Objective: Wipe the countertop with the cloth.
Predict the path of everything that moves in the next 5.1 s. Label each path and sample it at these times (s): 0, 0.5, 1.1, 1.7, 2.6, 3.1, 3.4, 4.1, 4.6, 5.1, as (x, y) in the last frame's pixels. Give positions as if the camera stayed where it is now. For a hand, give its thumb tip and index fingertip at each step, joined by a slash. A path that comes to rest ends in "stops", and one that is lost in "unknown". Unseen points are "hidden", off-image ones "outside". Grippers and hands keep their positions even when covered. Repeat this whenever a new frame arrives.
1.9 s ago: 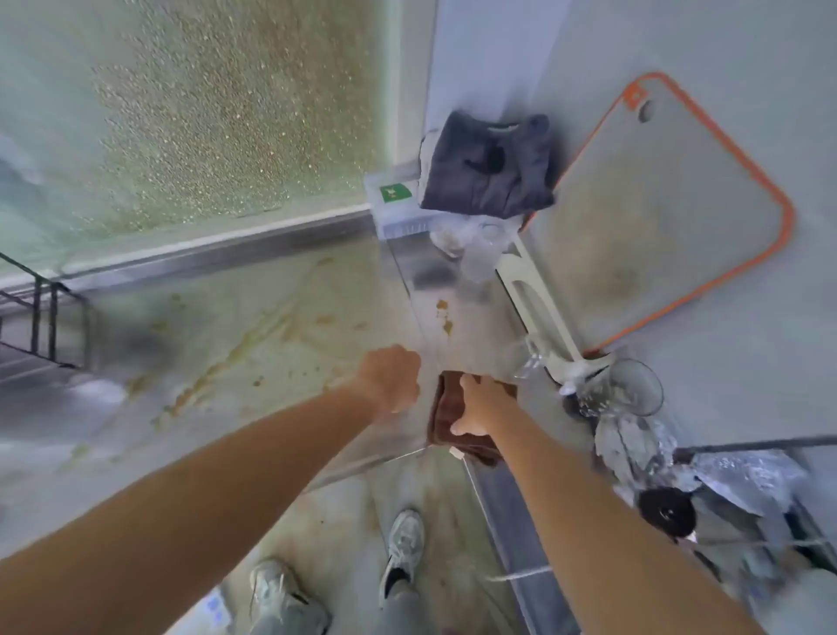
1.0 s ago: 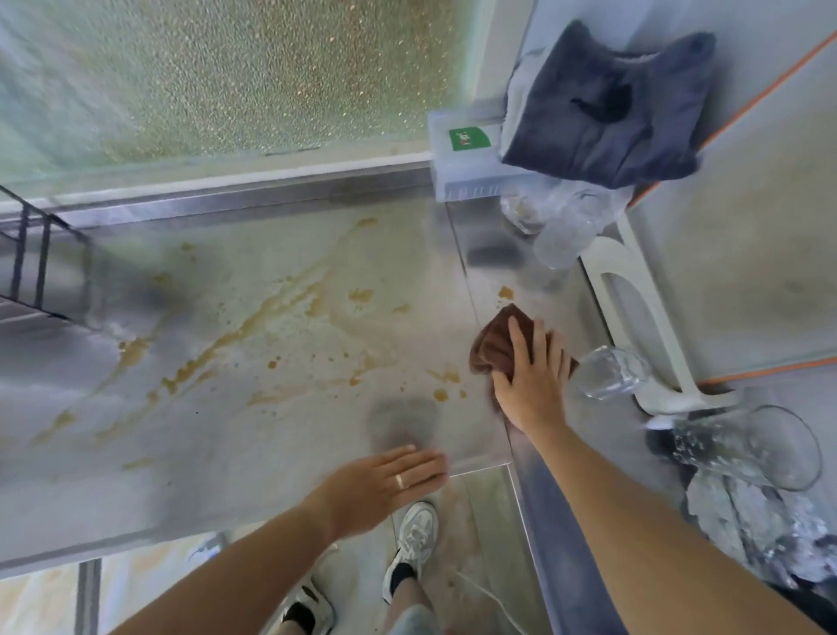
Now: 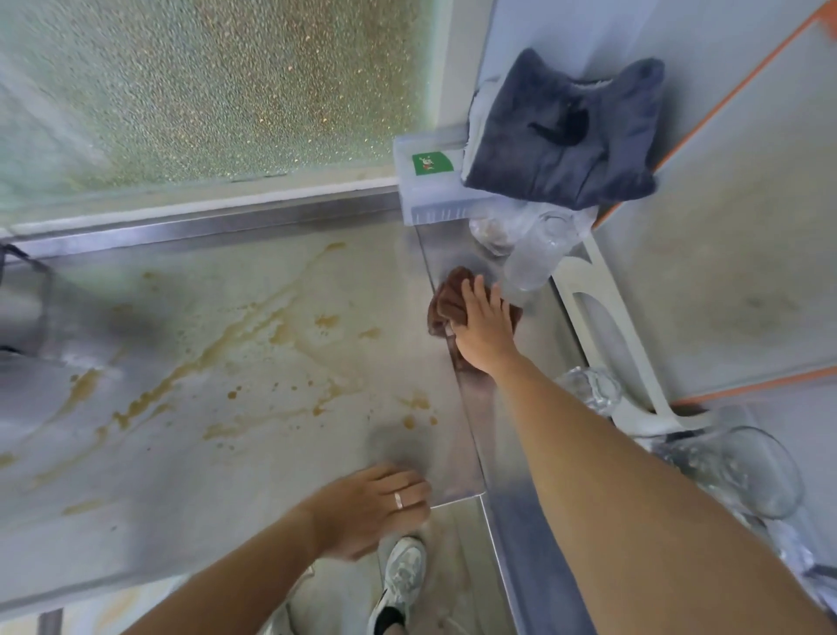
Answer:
brown cloth: (466, 305) (472, 378) (428, 423) (403, 349) (365, 261) (354, 420) (349, 315) (309, 275) (321, 407) (310, 399)
left hand: (369, 546)/(417, 509) (386, 535)/(434, 504) (350, 536)/(388, 505) (288, 539)/(335, 488) (280, 547)/(340, 492) (270, 554)/(335, 493) (272, 549)/(339, 492) (277, 549)/(343, 486) (278, 552)/(331, 491) (279, 557)/(316, 494)
right hand: (453, 323)/(470, 281) (457, 403)/(477, 355) (423, 456)/(414, 402) (372, 372)/(390, 328) (340, 282)/(346, 248) (337, 460)/(330, 407) (325, 337)/(336, 300) (291, 289)/(287, 269) (317, 411)/(319, 394) (299, 416)/(290, 383)

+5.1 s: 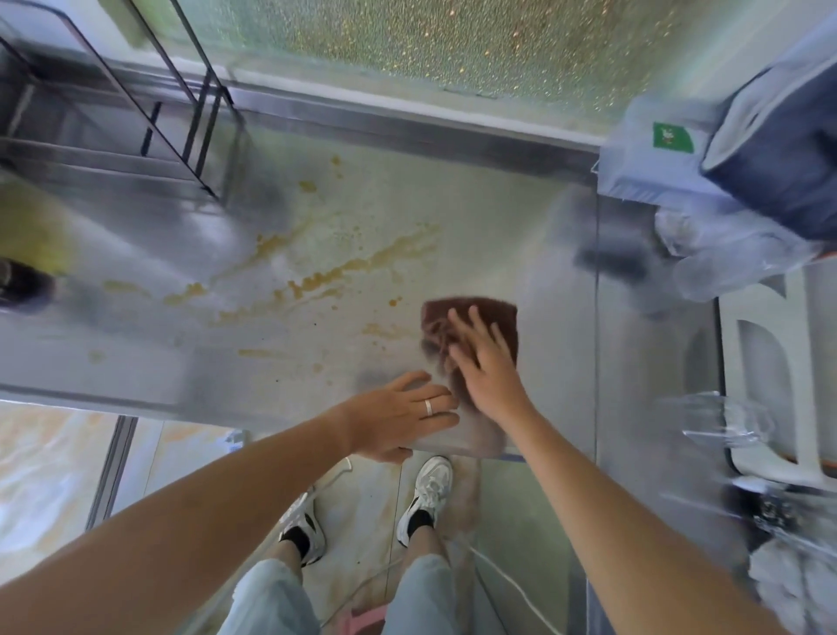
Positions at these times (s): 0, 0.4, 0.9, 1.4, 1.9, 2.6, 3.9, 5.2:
brown cloth: (468, 331) (467, 354) (478, 362) (465, 330) (443, 200) (418, 349) (408, 288) (364, 190)
left hand: (403, 453)/(447, 414) (416, 375)/(423, 352) (458, 384)/(472, 369) (441, 448)/(458, 437) (387, 455)/(416, 429) (393, 445)/(423, 424) (229, 428)/(224, 429) (177, 375)/(159, 363)
right hand: (455, 343)/(452, 309) (439, 366)/(443, 325) (534, 317)/(515, 307) (456, 360)/(446, 323) (417, 220)/(436, 182) (440, 379)/(400, 362) (395, 318)/(406, 281) (355, 211)/(344, 167)

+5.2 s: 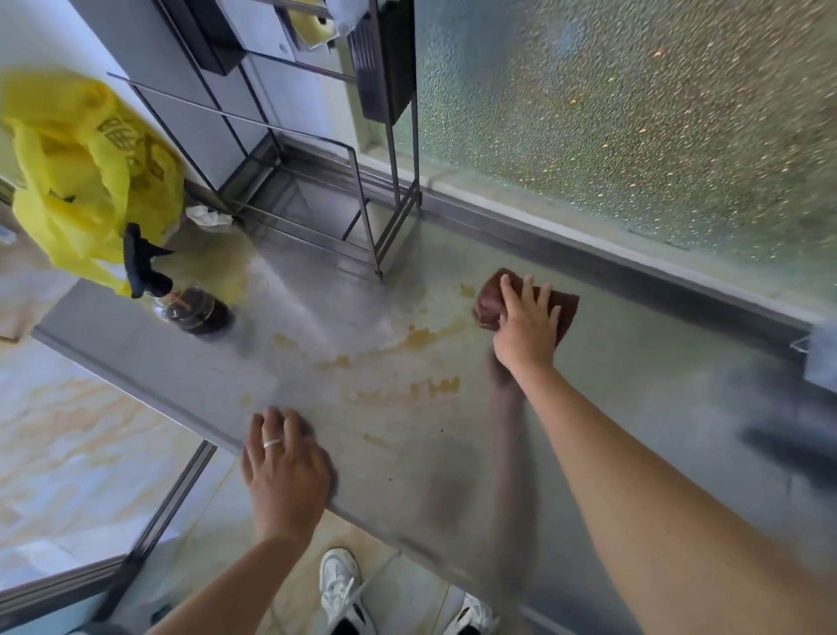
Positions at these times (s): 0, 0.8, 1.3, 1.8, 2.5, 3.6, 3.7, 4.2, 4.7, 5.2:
brown cloth: (521, 305) (557, 294) (452, 289) (415, 390) (426, 273) (414, 315) (415, 314) (369, 297) (352, 353) (349, 385)
right hand: (506, 322)/(507, 280) (540, 304)/(541, 286) (451, 307)/(441, 288) (439, 384)/(407, 365) (424, 290)/(406, 276) (404, 327)/(397, 306) (404, 331)/(397, 303) (356, 319)/(351, 285) (381, 355)/(349, 328) (368, 400)/(326, 382)

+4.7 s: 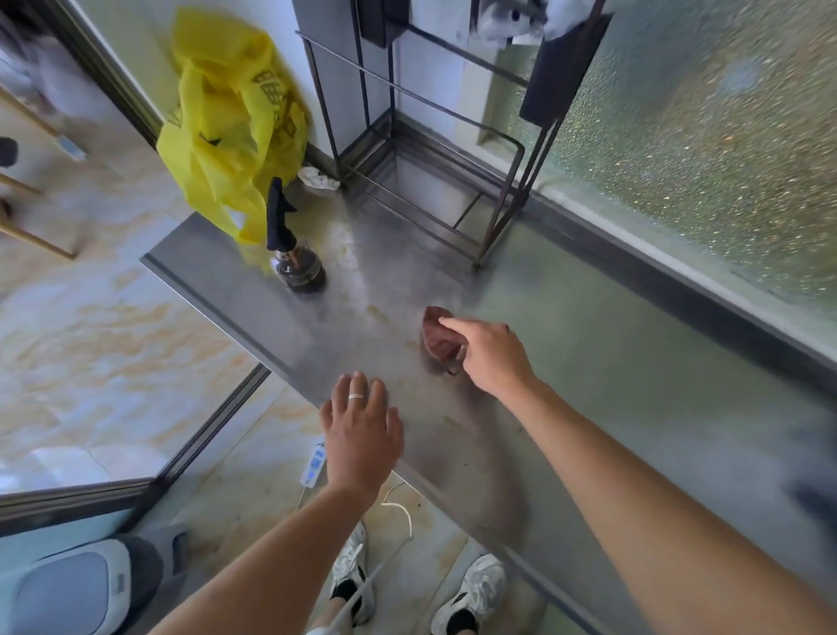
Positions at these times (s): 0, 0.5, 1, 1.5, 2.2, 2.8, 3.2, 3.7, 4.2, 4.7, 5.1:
brown cloth: (445, 338) (439, 367) (538, 420) (451, 413) (351, 291) (381, 369) (459, 361) (451, 314) (363, 380) (359, 264) (340, 216)
clear spray bottle with black trigger: (290, 257) (290, 257) (290, 257) (290, 257) (290, 257) (290, 257) (290, 257) (290, 257) (290, 257) (290, 249) (270, 227)
left hand: (389, 414)/(377, 398) (378, 413)/(374, 397) (391, 418)/(387, 410) (353, 398)/(353, 389) (289, 363)/(293, 356) (325, 348)/(330, 342) (355, 326)/(362, 334) (328, 378)/(327, 351) (293, 361)/(299, 351) (317, 277)/(274, 252) (292, 242)/(254, 231)
right hand: (473, 345)/(446, 313) (455, 385)/(417, 361) (524, 453)/(546, 414) (434, 415)/(468, 396) (338, 301)/(339, 284) (392, 382)/(367, 388) (478, 359)/(471, 358) (425, 350)/(433, 316) (366, 412)/(351, 383) (344, 291)/(340, 249) (331, 245)/(322, 202)

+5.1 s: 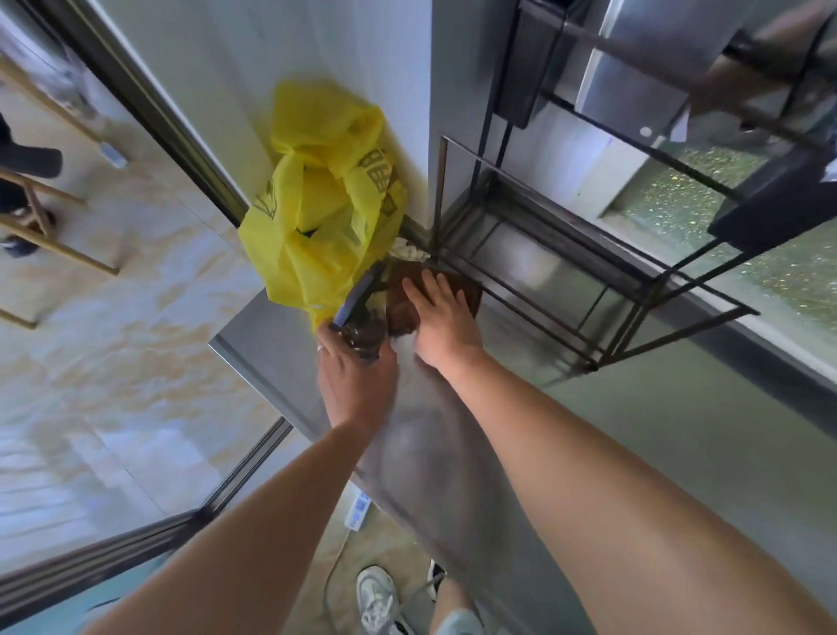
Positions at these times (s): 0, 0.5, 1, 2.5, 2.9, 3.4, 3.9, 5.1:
brown cloth: (430, 296) (444, 371) (423, 313) (412, 339) (359, 383) (451, 496) (624, 604) outside
clear spray bottle with black trigger: (362, 323) (361, 333) (360, 340) (408, 275) (408, 275) (408, 275) (408, 275) hidden
left hand: (384, 340)/(342, 327) (386, 354)/(341, 323) (383, 364)/(336, 324) (344, 345)/(345, 318) (312, 396)/(319, 386) (411, 453)/(428, 436) (568, 525)/(584, 512) outside
right hand: (419, 328)/(410, 278) (445, 405)/(424, 354) (426, 338)/(391, 307) (385, 369)/(385, 331) (336, 410)/(320, 383) (447, 523)/(424, 516) outside/(603, 634) outside

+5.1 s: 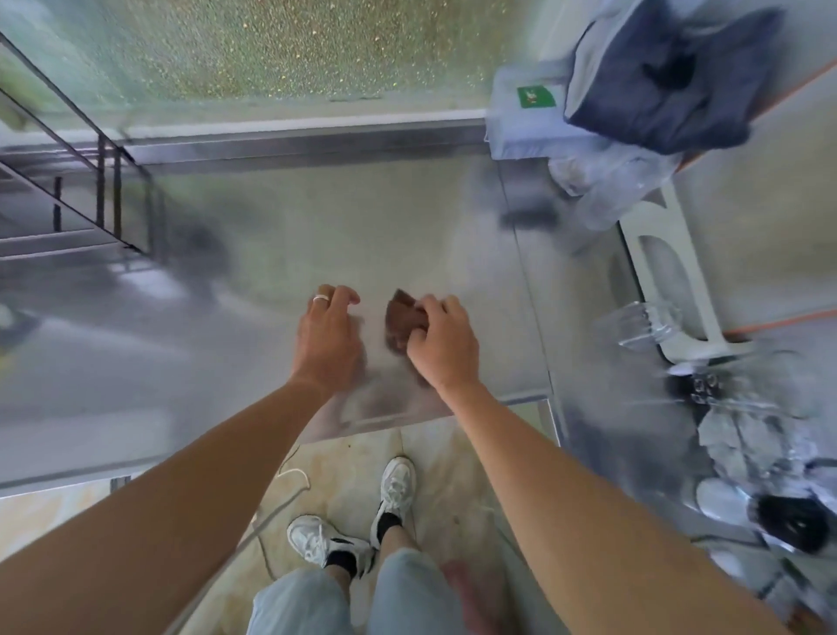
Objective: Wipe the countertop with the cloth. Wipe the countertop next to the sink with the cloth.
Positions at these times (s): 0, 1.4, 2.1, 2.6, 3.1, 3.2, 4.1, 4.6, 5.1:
brown cloth: (409, 322) (616, 335) outside hidden outside outside outside outside outside
left hand: (339, 320)/(354, 302) (524, 280)/(559, 262) outside unknown
right hand: (426, 334)/(420, 314) (620, 309)/(610, 314) unknown

